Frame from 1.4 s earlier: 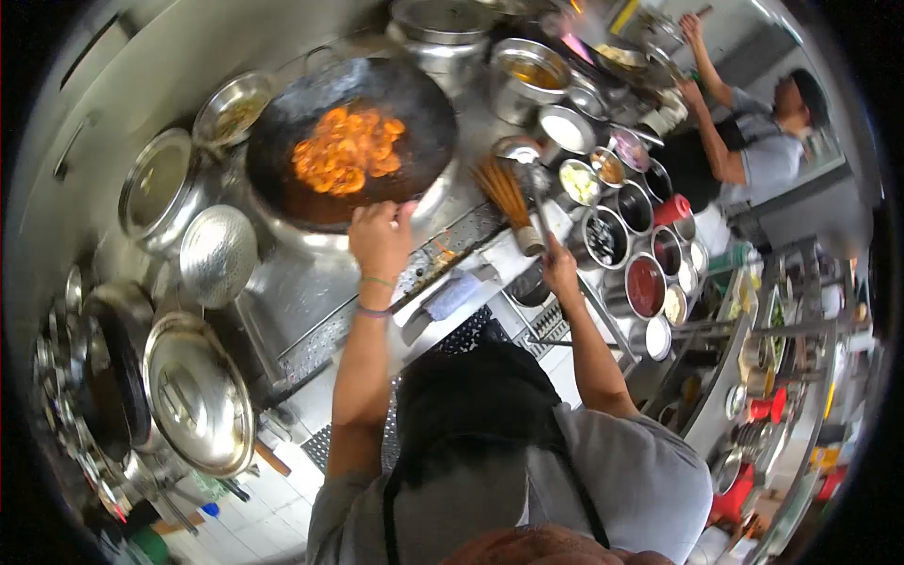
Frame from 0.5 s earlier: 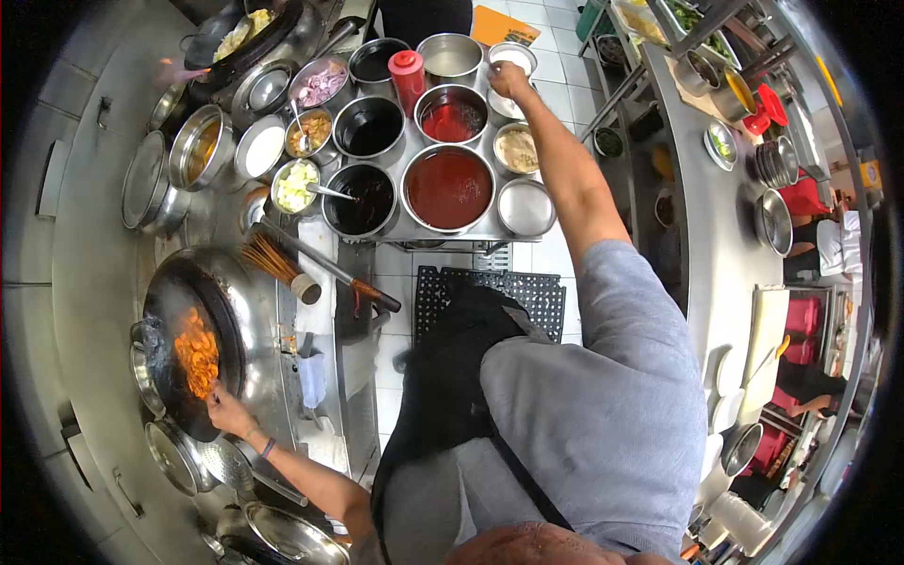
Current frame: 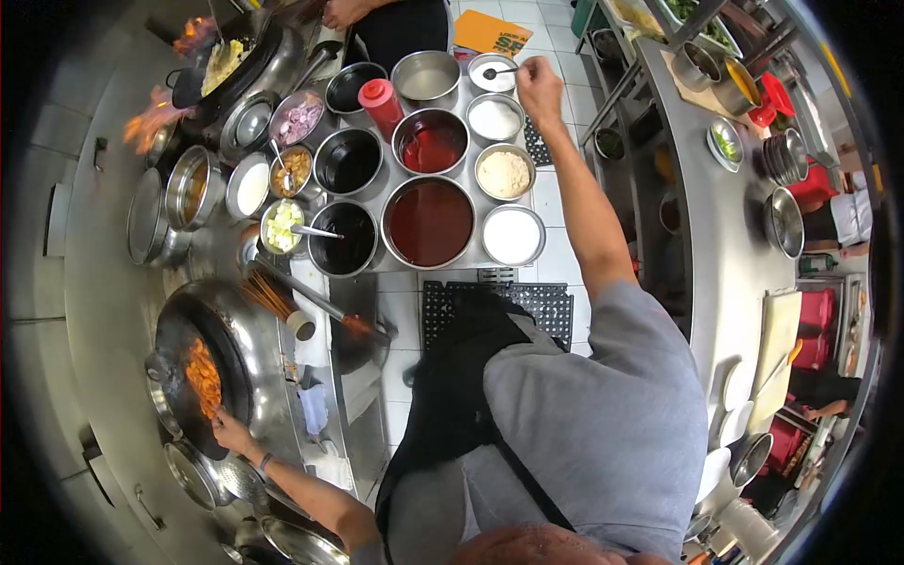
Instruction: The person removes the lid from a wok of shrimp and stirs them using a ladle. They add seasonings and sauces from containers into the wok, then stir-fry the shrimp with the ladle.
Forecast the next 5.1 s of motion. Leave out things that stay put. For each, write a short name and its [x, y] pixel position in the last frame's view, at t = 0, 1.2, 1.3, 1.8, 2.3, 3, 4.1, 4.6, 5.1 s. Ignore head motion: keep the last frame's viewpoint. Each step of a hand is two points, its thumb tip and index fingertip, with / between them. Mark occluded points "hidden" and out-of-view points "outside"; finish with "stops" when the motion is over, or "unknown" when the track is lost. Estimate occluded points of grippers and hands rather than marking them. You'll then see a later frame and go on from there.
black wok of shrimp: [195, 376] [187, 401] [186, 403] [194, 386] [196, 378] [196, 377] [189, 388] [187, 412] [197, 388]
small metal seasoning spoon: [504, 71] [216, 237] [155, 318] [458, 107] [526, 175] [518, 180] [482, 175] [156, 374] [465, 217]
right hand: [522, 67]/[525, 66] [233, 215]/[233, 204] [170, 291]/[166, 283] [475, 112]/[476, 109] [552, 165]/[553, 162] [547, 184]/[545, 185] [518, 168]/[519, 165] [164, 356]/[162, 352] [474, 186]/[488, 187]

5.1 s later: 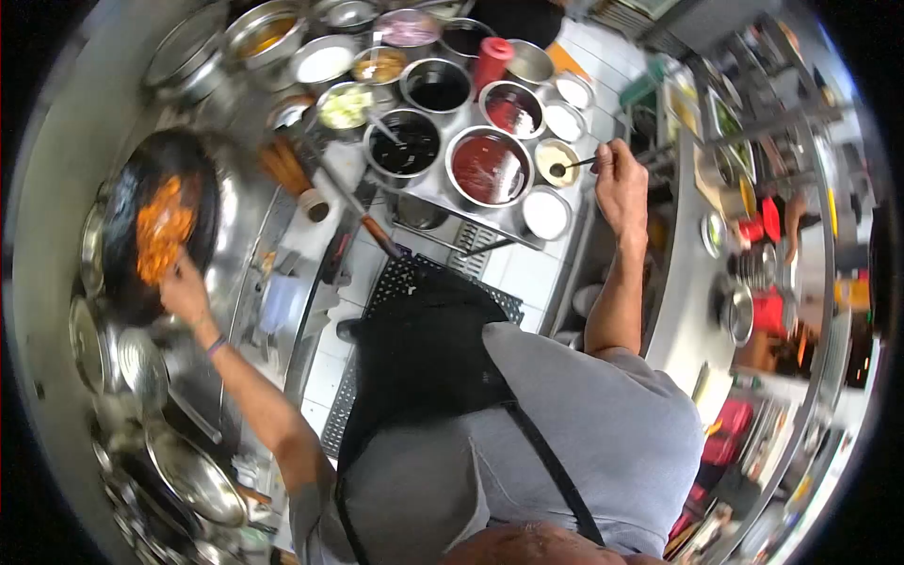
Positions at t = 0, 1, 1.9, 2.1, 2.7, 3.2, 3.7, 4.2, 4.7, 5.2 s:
black wok of shrimp: [160, 226] [131, 258] [137, 262] [133, 246] [144, 222] [132, 242] [130, 253] [127, 252] [143, 225] [145, 223]
red squeeze bottle: [490, 65] [490, 65] [490, 65] [490, 65] [493, 64] [496, 23] [204, 167] [199, 166] [346, 85] [490, 46]
left hand: [183, 246]/[180, 255] [182, 263]/[185, 276] [197, 288]/[202, 305] [177, 266]/[178, 280] [181, 250]/[182, 265] stops
right hand: [598, 146]/[600, 153] [418, 167]/[420, 150] [386, 243]/[376, 240] [384, 229]/[377, 227] [478, 69]/[505, 60] [478, 15]/outside [185, 190]/[172, 153] [184, 187]/[174, 175] [315, 95]/[333, 36] [473, 36]/[509, 23]

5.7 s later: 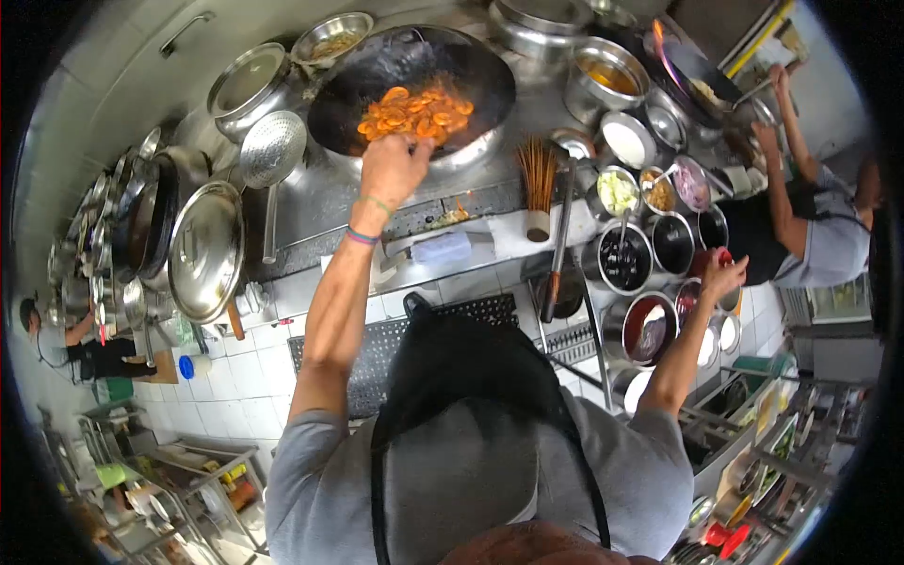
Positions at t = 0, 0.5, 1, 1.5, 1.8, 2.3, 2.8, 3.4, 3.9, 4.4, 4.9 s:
black wok of shrimp: [411, 93] [399, 89] [385, 89] [365, 88] [356, 91] [373, 82] [384, 86] [388, 94] [388, 81] stops
long steel ladle with wooden grip: [564, 223] [566, 213] [582, 201] [459, 109] [454, 93] [478, 114] [493, 141] [488, 112] [478, 123] [476, 107] [463, 108]
left hand: [433, 143]/[416, 157] [436, 168]/[421, 181] [423, 141]/[412, 149] [408, 164]/[408, 134] [406, 169]/[408, 136] [414, 146]/[413, 138] [431, 142]/[417, 153] [426, 185]/[411, 200] [418, 147]/[413, 139] [413, 158]/[410, 132] [412, 154]/[408, 134]
right hand: [715, 250]/[746, 255] [554, 274]/[566, 260] [557, 262]/[560, 260] [450, 143]/[462, 133] [437, 128]/[438, 122] [524, 167]/[511, 135] [562, 192]/[546, 156] [539, 166]/[530, 134] [477, 160]/[488, 140] [465, 130]/[473, 112] [512, 129]/[489, 102]

